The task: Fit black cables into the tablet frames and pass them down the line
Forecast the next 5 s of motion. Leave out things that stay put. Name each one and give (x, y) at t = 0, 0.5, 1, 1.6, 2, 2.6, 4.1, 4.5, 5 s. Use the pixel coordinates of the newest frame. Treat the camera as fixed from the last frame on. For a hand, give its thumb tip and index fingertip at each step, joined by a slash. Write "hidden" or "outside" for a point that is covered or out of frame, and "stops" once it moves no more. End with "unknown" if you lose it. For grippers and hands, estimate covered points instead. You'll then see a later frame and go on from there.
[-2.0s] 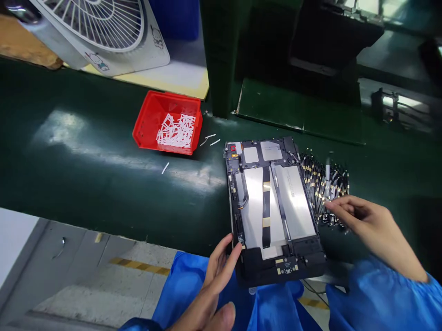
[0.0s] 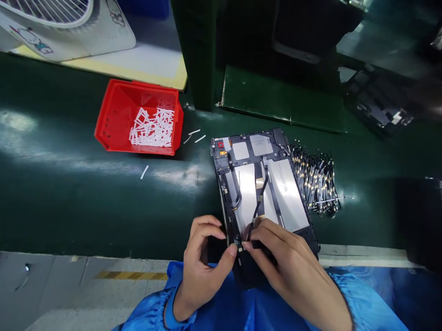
thin black flex cable: (260, 202) (251, 204) (221, 300) (247, 268) (238, 304) (221, 249) (247, 208) (248, 206) (247, 197)
left hand: (230, 244)/(225, 241) (232, 244)/(227, 253) (225, 249)/(225, 255) (243, 270)/(247, 275) (238, 269)/(255, 266) (234, 234)/(234, 235) (253, 190)/(253, 191) (252, 189)/(254, 191) (245, 211)/(252, 174)
right hand: (253, 245)/(248, 249) (251, 245)/(247, 253) (241, 262)/(235, 256) (243, 278)/(239, 264) unknown

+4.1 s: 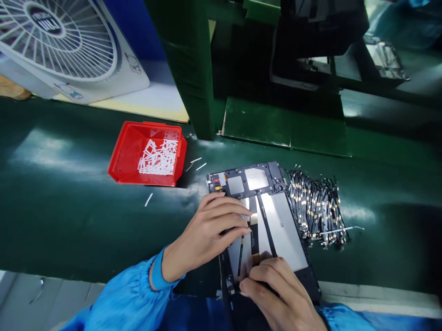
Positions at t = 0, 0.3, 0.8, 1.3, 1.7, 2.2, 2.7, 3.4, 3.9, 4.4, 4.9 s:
black tablet frame with silver panels: (261, 234) (261, 234) (261, 234) (261, 234) (261, 234) (260, 246) (351, 70) (310, 29) (315, 31) stops
thin black flex cable: (242, 248) (242, 247) (243, 234) (244, 239) (243, 245) (239, 244) (336, 52) hidden hidden hidden hidden
left hand: (248, 229)/(248, 231) (247, 228)/(248, 230) (239, 253)/(242, 222) (235, 250)/(247, 209) (235, 230)/(248, 209) (210, 296)/(210, 234) (198, 260)/(199, 194) (200, 242)/(212, 191) (215, 229)/(225, 195) (235, 219)/(237, 206) (301, 284)/(303, 254)
right hand: (253, 288)/(244, 289) (253, 287)/(244, 287) (258, 283)/(244, 285) outside/(249, 271) outside/(235, 301) (309, 290)/(305, 257) (411, 90)/(399, 81) (355, 21)/(345, 32) (331, 213)/(335, 213) (352, 222)/(338, 229) (356, 245)/(331, 245)

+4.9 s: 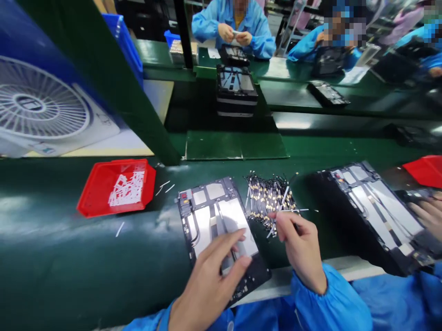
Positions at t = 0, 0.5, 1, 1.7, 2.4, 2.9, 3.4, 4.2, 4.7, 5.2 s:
thin black flex cable: (290, 211) (253, 275) (219, 246) (207, 249) (204, 243) (195, 297) (182, 302) (178, 276) (198, 256) (199, 256)
left hand: (243, 258)/(244, 234) (229, 328)/outside (183, 324)/(195, 291) (187, 290)/(191, 293) (194, 280)/(191, 284) (188, 306)/(194, 305) (185, 296)/(191, 292) (188, 269)/(191, 264) (195, 255)/(196, 251) (199, 241)/(203, 237)
right hand: (276, 215)/(268, 223) (227, 327)/(223, 324) (207, 274)/(203, 278) (205, 276)/(202, 279) (206, 275)/(200, 280) (196, 289)/(200, 282) (188, 304)/(177, 310) (196, 236)/(177, 226) (207, 272)/(202, 273) (207, 274)/(201, 275)

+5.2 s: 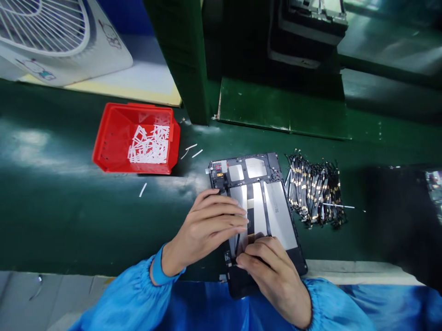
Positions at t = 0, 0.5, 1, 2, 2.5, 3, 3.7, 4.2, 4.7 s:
black tablet frame with silver panels: (255, 219) (255, 219) (255, 219) (256, 227) (343, 72) outside outside stops
thin black flex cable: (238, 241) (239, 230) (241, 215) (240, 223) (317, 55) hidden hidden hidden hidden
left hand: (239, 225)/(246, 224) (243, 213)/(249, 214) (239, 224)/(245, 196) (225, 246)/(210, 217) (205, 227)/(174, 165) (205, 206)/(202, 158) (220, 206)/(227, 184) (228, 247)/(237, 246) (279, 260)/(290, 254)
right hand: (245, 261)/(239, 260) (245, 261)/(239, 261) (249, 261)/(237, 261) (293, 245)/(294, 221) (425, 80)/(389, 75) outside (308, 200)/(307, 202) (324, 204)/(324, 215) (304, 212)/(305, 214)

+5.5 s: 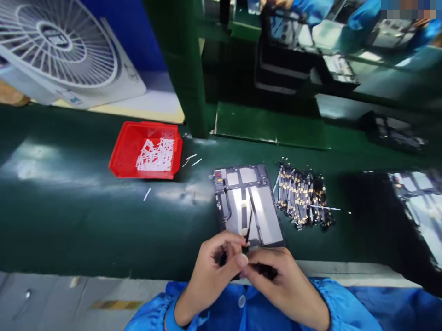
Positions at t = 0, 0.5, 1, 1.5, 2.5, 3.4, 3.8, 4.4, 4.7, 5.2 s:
thin black flex cable: (249, 228) (249, 234) (244, 224) (234, 222) (217, 274) (197, 277) (223, 242) (229, 237) (230, 236) (231, 227)
left hand: (249, 258)/(247, 258) (220, 295)/(222, 263) (209, 286)/(225, 274) (217, 253)/(219, 253) (213, 285)/(219, 282) (217, 264)/(218, 259) (221, 241)/(226, 238) (222, 234)/(227, 233) (230, 226)/(236, 224) (236, 213)/(239, 213)
right hand: (239, 272)/(243, 286) (232, 255)/(225, 258) (231, 252)/(230, 260) (231, 252)/(226, 257) (221, 261)/(223, 258) (139, 165)/(139, 167) (243, 246)/(231, 239) (239, 251)/(232, 249) stops

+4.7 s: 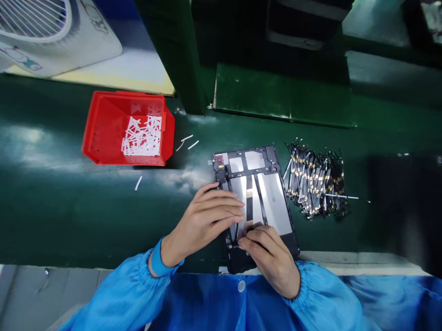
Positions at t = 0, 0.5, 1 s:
thin black flex cable: (237, 228) (238, 217) (240, 208)
left hand: (238, 218)/(245, 216) (244, 203)/(248, 202) (243, 200)/(250, 181)

